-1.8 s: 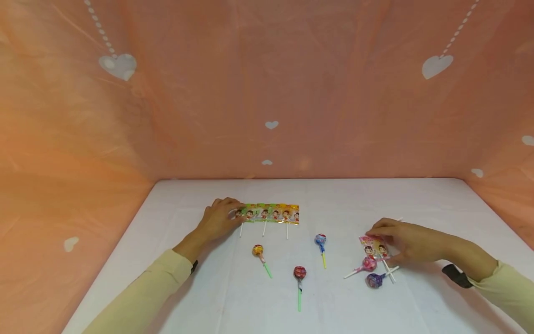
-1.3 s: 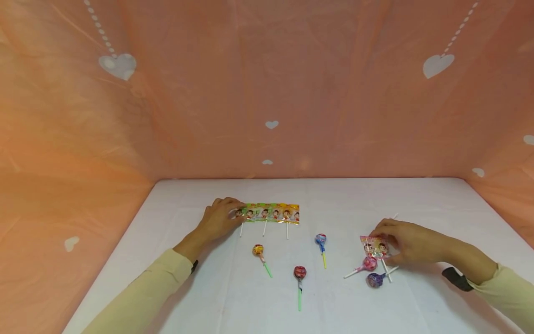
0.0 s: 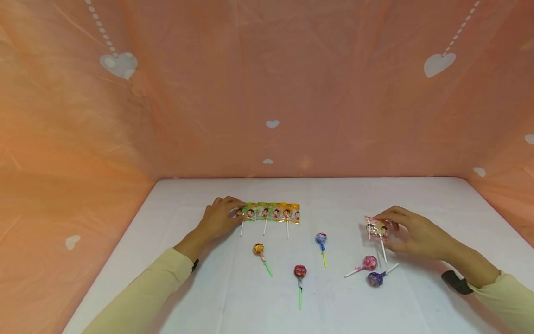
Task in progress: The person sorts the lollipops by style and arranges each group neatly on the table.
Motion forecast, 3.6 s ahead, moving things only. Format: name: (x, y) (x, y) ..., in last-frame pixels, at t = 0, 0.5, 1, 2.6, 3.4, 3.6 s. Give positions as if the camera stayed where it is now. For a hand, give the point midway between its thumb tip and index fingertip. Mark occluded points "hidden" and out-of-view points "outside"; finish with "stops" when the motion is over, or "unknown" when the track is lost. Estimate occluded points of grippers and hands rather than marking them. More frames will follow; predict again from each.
flat lollipop in pink cartoon wrapper: (378, 229) (373, 228) (366, 224) (330, 210) (320, 217) (317, 218)
right hand: (374, 233) (369, 231) (362, 226) (326, 210) (316, 216) (314, 218)

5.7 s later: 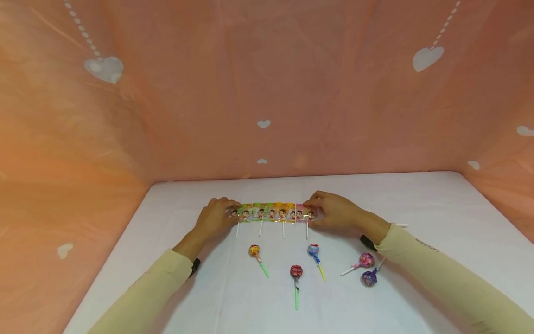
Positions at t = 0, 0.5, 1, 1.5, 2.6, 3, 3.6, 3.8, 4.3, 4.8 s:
left hand: (238, 213) (238, 213) (237, 213) (238, 213) (238, 213) (238, 213) (237, 207) (236, 216) (250, 249) (252, 252)
right hand: (303, 216) (303, 215) (303, 213) (304, 212) (313, 233) (317, 240) (318, 241) (318, 243) (308, 246) (308, 249)

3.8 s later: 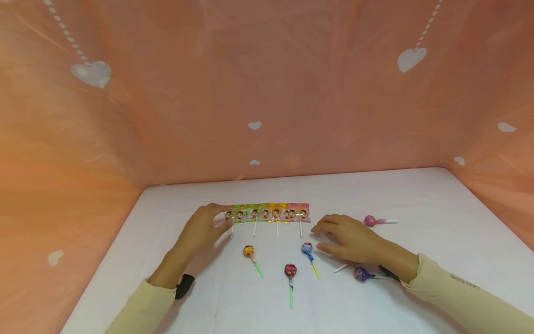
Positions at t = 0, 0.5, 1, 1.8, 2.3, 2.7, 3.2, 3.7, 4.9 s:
orange round lollipop with green stick: (253, 259) (253, 259) (252, 258) (248, 259) (225, 252) (222, 253) stops
blue round lollipop with yellow stick: (310, 257) (310, 257) (312, 255) (311, 256) (311, 257) (311, 256) (311, 257) (312, 256) (314, 234)
left hand: (229, 217) (244, 250) (247, 253) (241, 252) (221, 244) stops
right hand: (311, 241) (301, 244) (301, 248) (302, 250) (302, 250) (302, 250) (303, 250) (304, 249) (309, 225)

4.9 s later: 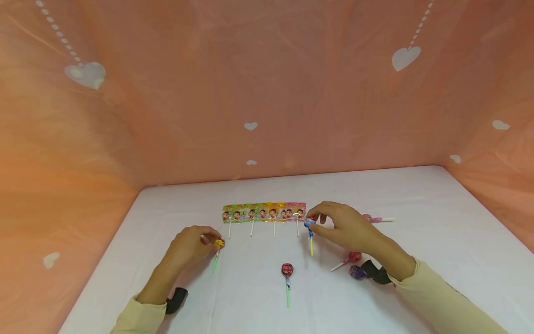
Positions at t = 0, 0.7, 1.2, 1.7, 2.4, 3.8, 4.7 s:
blue round lollipop with yellow stick: (310, 233) (279, 247) (270, 248) (263, 250) (256, 253) (242, 252) (233, 250)
right hand: (305, 224) (275, 239) (266, 240) (259, 241) (252, 246) (239, 243) (230, 243)

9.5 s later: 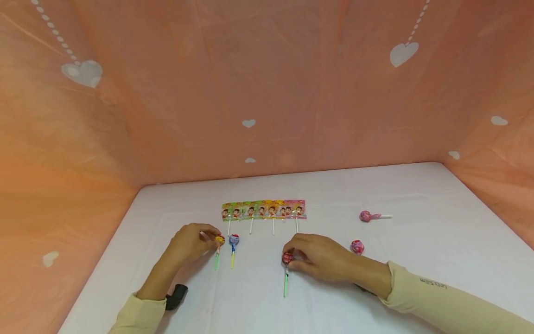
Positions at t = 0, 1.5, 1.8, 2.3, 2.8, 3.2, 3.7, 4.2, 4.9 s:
red round lollipop with green stick: (286, 268) (279, 257) (276, 254) (271, 242) (261, 247) (257, 247) (251, 245) stops
right hand: (283, 263) (275, 250) (271, 247) (267, 235) (258, 240) (253, 240) (246, 239) stops

